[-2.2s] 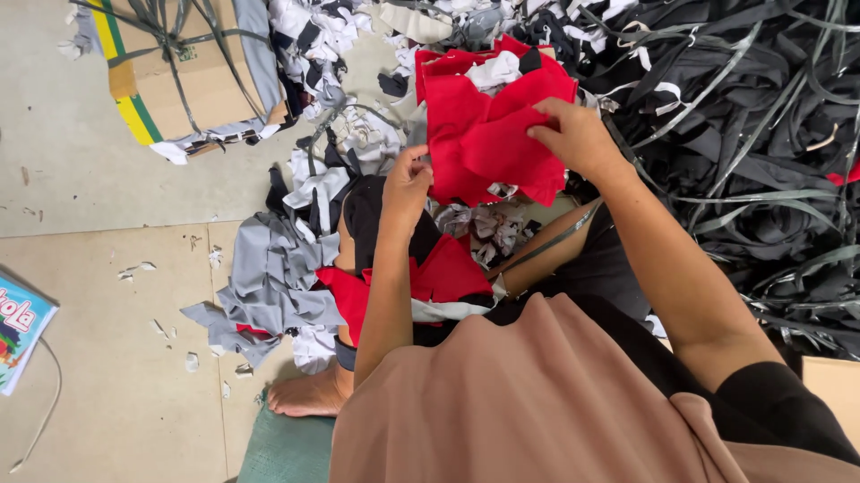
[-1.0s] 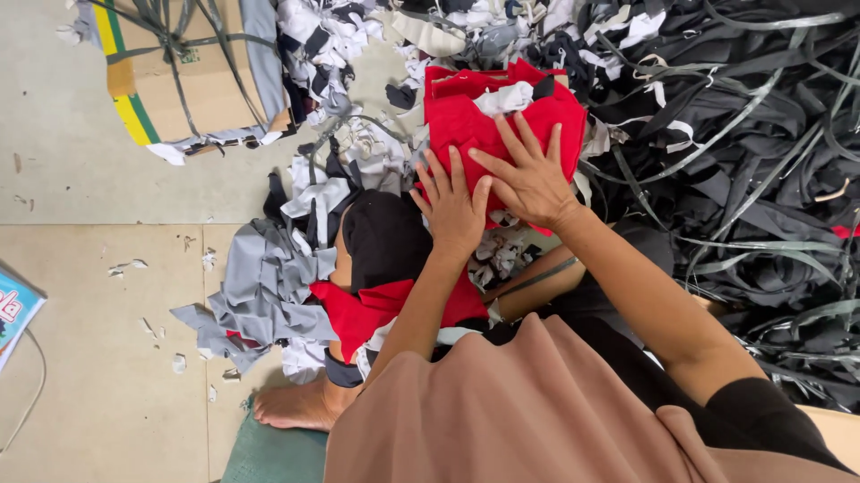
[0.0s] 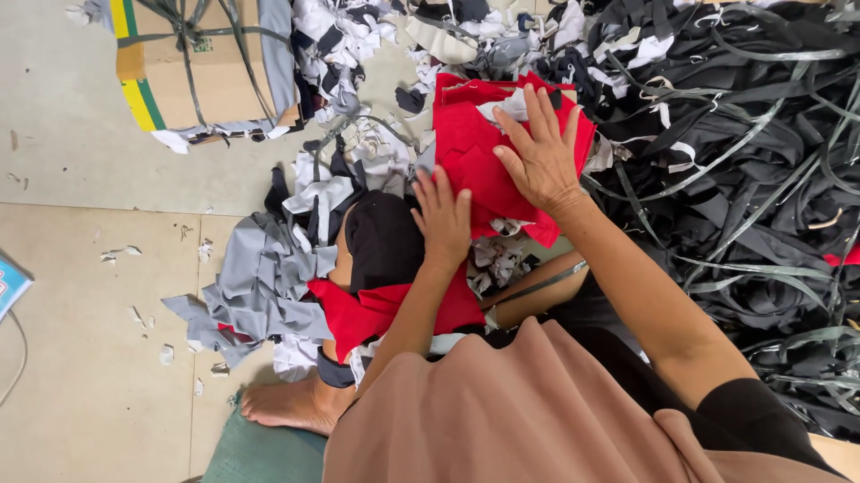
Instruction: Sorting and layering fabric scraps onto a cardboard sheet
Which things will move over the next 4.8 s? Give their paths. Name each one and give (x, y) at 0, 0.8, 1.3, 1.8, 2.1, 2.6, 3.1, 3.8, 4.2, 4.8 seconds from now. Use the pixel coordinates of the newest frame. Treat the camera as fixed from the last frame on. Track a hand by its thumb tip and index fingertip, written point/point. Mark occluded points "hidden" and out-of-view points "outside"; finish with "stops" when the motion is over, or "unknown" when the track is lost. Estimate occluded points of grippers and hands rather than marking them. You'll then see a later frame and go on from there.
small square cardboard sheet: hidden outside outside outside outside outside outside outside (823, 26) (781, 98)
stack of cardboard sheets: hidden hidden outside outside outside outside outside outside (850, 132) (665, 199)
left hand: (464, 191)/(437, 168) (546, 127)/(527, 83) outside outside outside outside outside outside/(622, 3) (661, 48)/(654, 53) (690, 120)/(657, 107)
right hand: (497, 146)/(497, 108) (533, 94)/(528, 84) outside (701, 10)/(706, 16) outside/(711, 12) outside (689, 18)/(686, 21) outside (737, 153)/(756, 147) (776, 113)/(840, 95)

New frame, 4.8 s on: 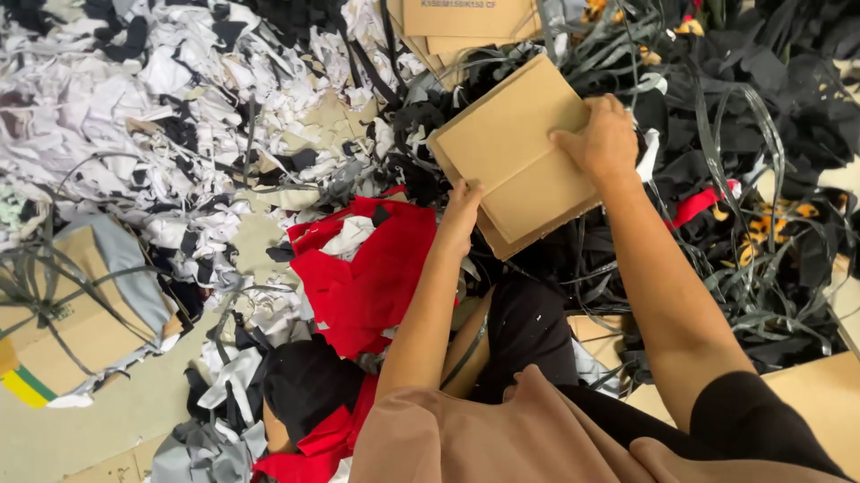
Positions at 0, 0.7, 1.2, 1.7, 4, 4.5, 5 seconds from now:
small square cardboard sheet: (519, 148) (371, 274) (352, 282) (330, 286) (362, 281) stops
stack of cardboard sheets: (508, 244) (490, 179) (546, 205) stops
left hand: (481, 180)/(463, 174) (345, 278)/(301, 251) (370, 289)/(338, 260) (360, 291)/(331, 269) (366, 289)/(347, 257) stops
right hand: (552, 137)/(589, 103) (438, 235)/(454, 223) (422, 243)/(436, 228) (357, 275)/(348, 249) unknown

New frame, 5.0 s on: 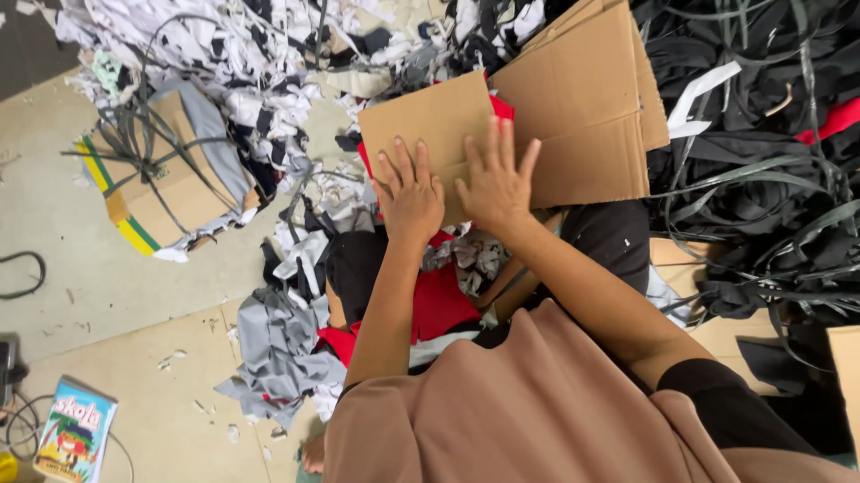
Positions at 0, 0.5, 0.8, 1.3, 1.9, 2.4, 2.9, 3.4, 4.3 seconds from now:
small square cardboard sheet: (433, 150) (428, 147) (431, 150) (432, 158) (433, 150) (429, 143) (434, 131) (436, 120) (425, 153)
left hand: (434, 180)/(419, 146) (428, 176)/(416, 144) (430, 176)/(417, 145) (429, 170)/(408, 149) (439, 171)/(413, 144) (446, 174)/(419, 141) (428, 174)/(407, 142) (446, 162)/(421, 132) (425, 187)/(413, 156)
right hand: (460, 179)/(464, 140) (429, 165)/(424, 131) (429, 163)/(424, 133) (428, 172)/(418, 142) (534, 126)/(531, 124) (467, 99)/(478, 73) (488, 137)/(490, 123) (479, 116)/(490, 76) (451, 152)/(454, 118)

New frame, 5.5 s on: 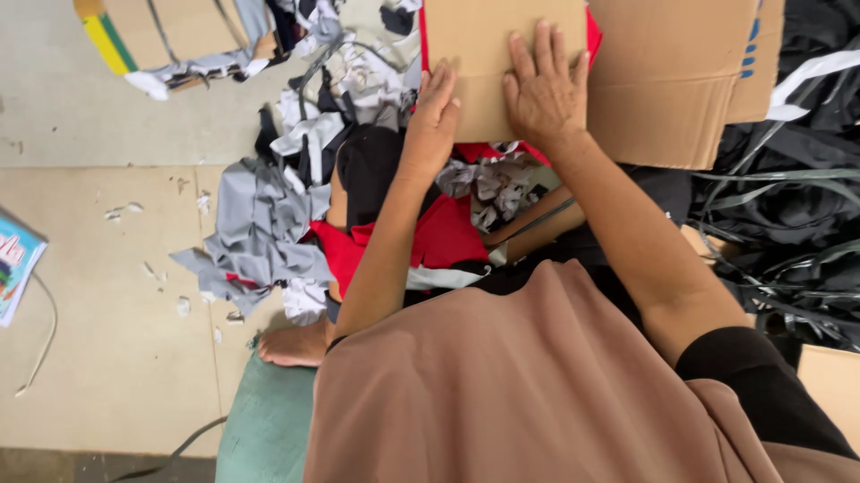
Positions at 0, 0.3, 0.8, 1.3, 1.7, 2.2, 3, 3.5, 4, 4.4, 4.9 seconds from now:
grey fabric piece: hidden hidden hidden hidden hidden hidden (232, 248) (265, 208) (461, 186) (438, 168) (489, 187)
ragged grey fabric scrap: hidden hidden hidden hidden hidden hidden (318, 196) (366, 98) (688, 31) (548, 164) (492, 196)
left hand: (455, 101)/(452, 65) (475, 126)/(457, 86) (398, 116)/(425, 104) (415, 114)/(448, 105) (461, 108)/(463, 81) (241, 234)/(211, 218) (204, 242)/(205, 227) (285, 208)/(309, 175) (432, 167)/(448, 140) (435, 178)/(449, 147) (467, 212)/(474, 172)
right hand: (504, 73)/(513, 31) (492, 105)/(492, 62) (569, 109)/(570, 101) (566, 104)/(597, 66) (493, 114)/(492, 79) (271, 235)/(248, 206) (218, 226)/(217, 226) (241, 122)/(249, 143) (734, 57)/(724, 75) (561, 236)/(556, 192) (499, 189)/(493, 188)

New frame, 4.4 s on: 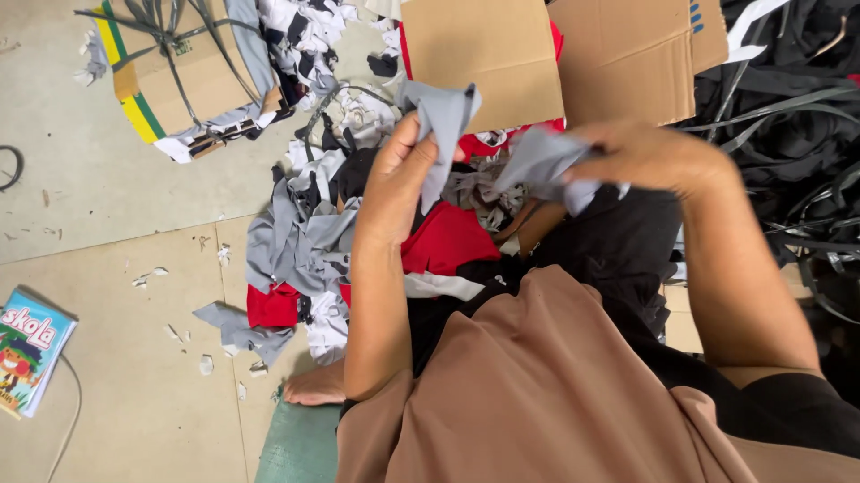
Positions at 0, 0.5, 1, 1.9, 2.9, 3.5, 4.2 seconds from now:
grey fabric piece: (441, 127) (491, 153) (492, 154) (599, 81) (532, 64) outside outside
ragged grey fabric scrap: (544, 164) (501, 200) stops
left hand: (440, 135)/(448, 109) (474, 175)/(475, 144) (471, 162)/(477, 154) (564, 111)/(578, 107) (506, 29)/(515, 15) outside (393, 3)/outside
right hand: (567, 178)/(553, 146) (500, 154)/(495, 155) (499, 180)/(505, 167) (597, 87)/(595, 83) (571, 66)/(546, 68) outside outside

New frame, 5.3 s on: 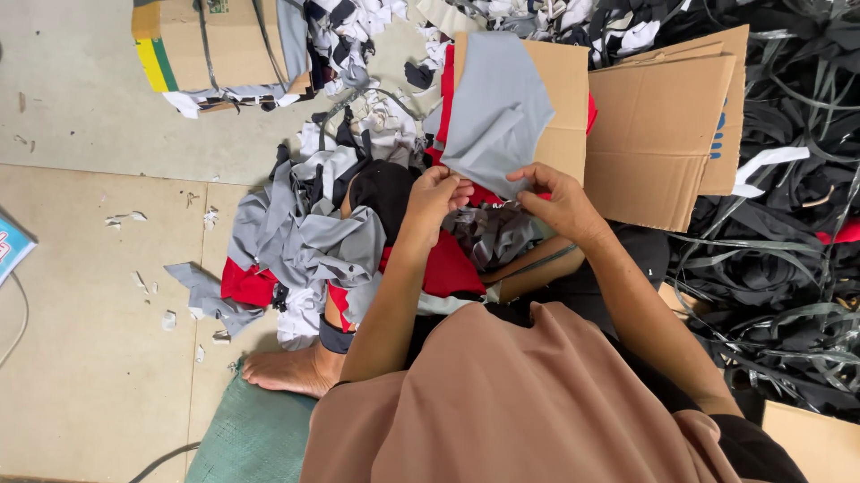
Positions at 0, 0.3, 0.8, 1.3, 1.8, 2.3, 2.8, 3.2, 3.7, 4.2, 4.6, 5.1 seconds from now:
grey fabric piece: (494, 114) (495, 120) (485, 129) (478, 125) (469, 125) (474, 113) (478, 113) (482, 118) (475, 115) (487, 122) (487, 133) (488, 136)
left hand: (456, 178)/(460, 173) (452, 177)/(456, 175) (436, 175)/(444, 177) (434, 181)/(441, 182) (434, 176)/(433, 167) (443, 174)/(427, 151) (443, 169)/(430, 154) (442, 171)/(435, 157) (442, 168)/(438, 152) (435, 170)/(432, 154) (443, 177)/(438, 153) (463, 217)/(455, 195)
right hand: (521, 198)/(513, 178) (531, 141)/(531, 141) (488, 49)/(486, 41) (479, 28)/(475, 27) (477, 114)/(473, 79) (505, 121)/(512, 104) (493, 156)/(512, 108) (497, 191)/(498, 190) (489, 156)/(478, 136) (506, 183)/(530, 169) (531, 193)/(546, 183) (489, 241)/(489, 233)

